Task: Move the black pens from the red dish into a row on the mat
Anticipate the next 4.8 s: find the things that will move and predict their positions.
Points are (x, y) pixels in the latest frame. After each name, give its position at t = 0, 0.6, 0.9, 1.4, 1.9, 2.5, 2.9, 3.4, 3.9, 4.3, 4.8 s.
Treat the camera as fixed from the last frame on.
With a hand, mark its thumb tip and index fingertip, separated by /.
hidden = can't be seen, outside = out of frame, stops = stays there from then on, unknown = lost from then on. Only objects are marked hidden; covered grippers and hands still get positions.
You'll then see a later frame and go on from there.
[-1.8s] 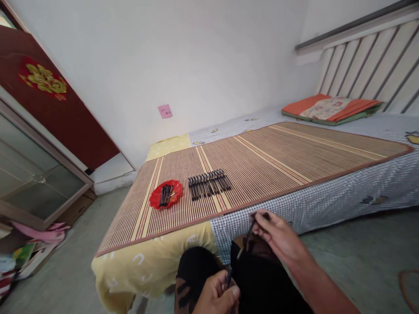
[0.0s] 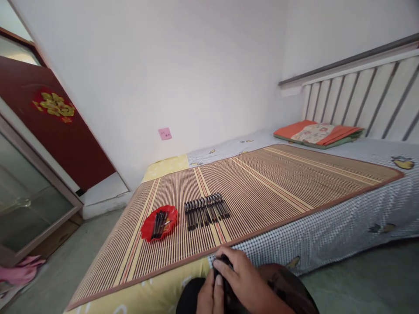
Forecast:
black pen: (219, 272) (227, 212) (229, 214) (233, 218) (236, 221) (231, 215) (228, 211) (223, 206) (216, 205) (224, 202) (231, 204)
right hand: (217, 259)/(216, 265) (229, 196)/(232, 198) (227, 197)/(229, 199) (234, 199)/(234, 202) (233, 202)/(234, 204) (233, 201)/(232, 202) (234, 202)/(233, 202) (217, 188)/(215, 196) (214, 195)/(212, 198) (219, 193)/(219, 192) (224, 194)/(225, 193)

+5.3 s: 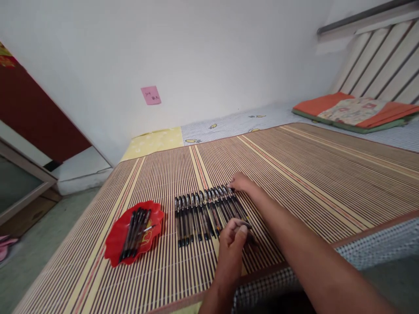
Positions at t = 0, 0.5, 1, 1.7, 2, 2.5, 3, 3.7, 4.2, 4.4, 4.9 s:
black pen: hidden hidden hidden hidden hidden hidden hidden (138, 225) (157, 229) (195, 242) (228, 234)
left hand: (246, 224)/(250, 231) (248, 225)/(251, 232) (249, 225)/(252, 232) (247, 226)/(251, 248) (243, 231)/(247, 251) (239, 229)/(245, 246) (170, 252)/(170, 251) (144, 229)/(139, 234) (161, 232)/(154, 240) (199, 244)/(193, 249) (235, 243)/(228, 247)
right hand: (228, 186)/(232, 188) (228, 187)/(231, 188) (230, 184)/(231, 187) (248, 206)/(236, 213) (243, 223)/(224, 227) (238, 222)/(220, 225) (233, 222)/(215, 231) (229, 223)/(215, 233) (222, 226)/(216, 237) (220, 226)/(214, 231) (230, 218)/(230, 226)

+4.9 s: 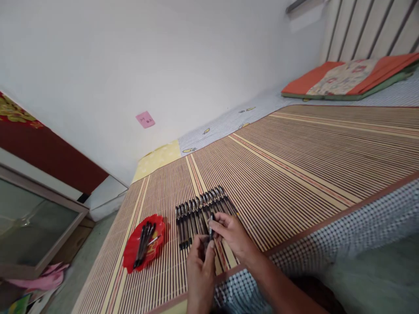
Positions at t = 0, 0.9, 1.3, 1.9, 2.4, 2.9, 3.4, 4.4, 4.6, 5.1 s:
black pen: (211, 233) (211, 235) (212, 237) (211, 256) (213, 263) (206, 262) (216, 244) stops
thin pen refill: hidden hidden hidden hidden hidden (244, 209) (227, 239) (237, 205) stops
left hand: (215, 240)/(214, 244) (214, 243)/(209, 239) (218, 240)/(213, 242) (212, 239)/(214, 243) (212, 241)/(219, 249) (211, 247)/(209, 248) (223, 225)/(220, 235) (218, 236)/(227, 242) stops
right hand: (209, 219)/(213, 226) (211, 220)/(215, 225) (211, 221)/(213, 225) (208, 225)/(211, 229) (211, 222)/(211, 227) (244, 193)/(247, 197) (217, 222)/(221, 224) (232, 190)/(234, 189) (232, 189)/(234, 189) (238, 197)/(238, 198)

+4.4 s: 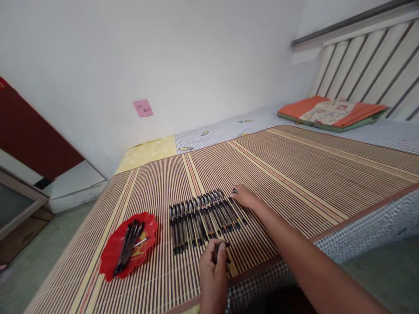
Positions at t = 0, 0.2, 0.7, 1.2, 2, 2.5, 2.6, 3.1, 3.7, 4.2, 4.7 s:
black pen: (216, 253) (216, 253) (217, 253) (216, 252) (216, 251) (228, 244) (228, 244) (222, 243) (221, 238) (235, 201) (235, 205)
left hand: (224, 241)/(229, 249) (225, 242)/(230, 250) (225, 241)/(230, 251) (226, 240)/(230, 251) (226, 240)/(229, 246) (225, 243)/(226, 235) (227, 244)/(227, 237) (226, 242)/(219, 241) (224, 242)/(217, 240) (225, 241)/(224, 241) (224, 241)/(224, 242)
right hand: (231, 195)/(232, 194) (231, 193)/(232, 194) (237, 202)/(237, 203) (238, 199)/(233, 197) (231, 195)/(225, 196) (222, 223)/(210, 227) (222, 223)/(210, 227) (219, 228)/(213, 228) (224, 232)/(221, 233) (232, 190)/(229, 191) (230, 189)/(228, 187)

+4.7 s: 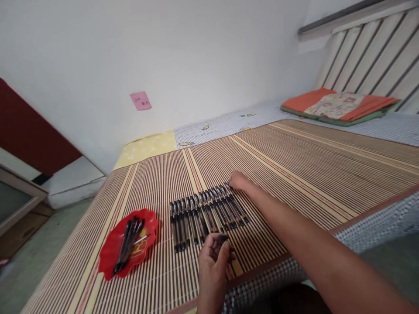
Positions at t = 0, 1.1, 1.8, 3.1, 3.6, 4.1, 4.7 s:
black pen: hidden hidden hidden hidden hidden (127, 236) (232, 219)
left hand: (228, 239)/(228, 240) (227, 239)/(228, 240) (228, 238)/(229, 240) (204, 244)/(217, 255) (194, 246)/(198, 250) (129, 245)/(128, 248) (233, 232)/(223, 235)
right hand: (233, 184)/(230, 183) (232, 186)/(231, 185) (231, 186)/(231, 186) (195, 257)/(189, 244) (207, 248)/(197, 237) (203, 253)/(194, 257) (236, 207)/(229, 208)

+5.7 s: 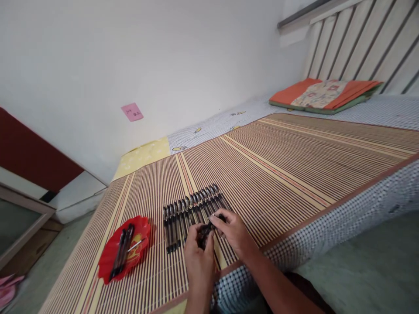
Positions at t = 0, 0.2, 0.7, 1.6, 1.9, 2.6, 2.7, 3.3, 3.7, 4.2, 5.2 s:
black pen: (206, 234) (205, 234) (208, 233) (210, 248) (212, 252) (200, 255) (202, 254) (206, 241) stops
thin pen refill: hidden hidden hidden hidden hidden (214, 260) (214, 259) (226, 201) stops
left hand: (211, 231)/(207, 229) (210, 232)/(210, 232) (213, 230)/(212, 236) (212, 232)/(214, 240) (216, 234)/(216, 242) (200, 228)/(199, 233) (199, 228)/(201, 235) (211, 232)/(216, 233) stops
right hand: (210, 217)/(212, 223) (211, 217)/(212, 223) (212, 218)/(210, 222) (212, 219)/(209, 223) (216, 213)/(213, 218) (202, 236)/(203, 241) (202, 235)/(202, 240) (227, 194)/(233, 195) (229, 194)/(233, 194) (227, 186)/(230, 188) (224, 176)/(223, 182)

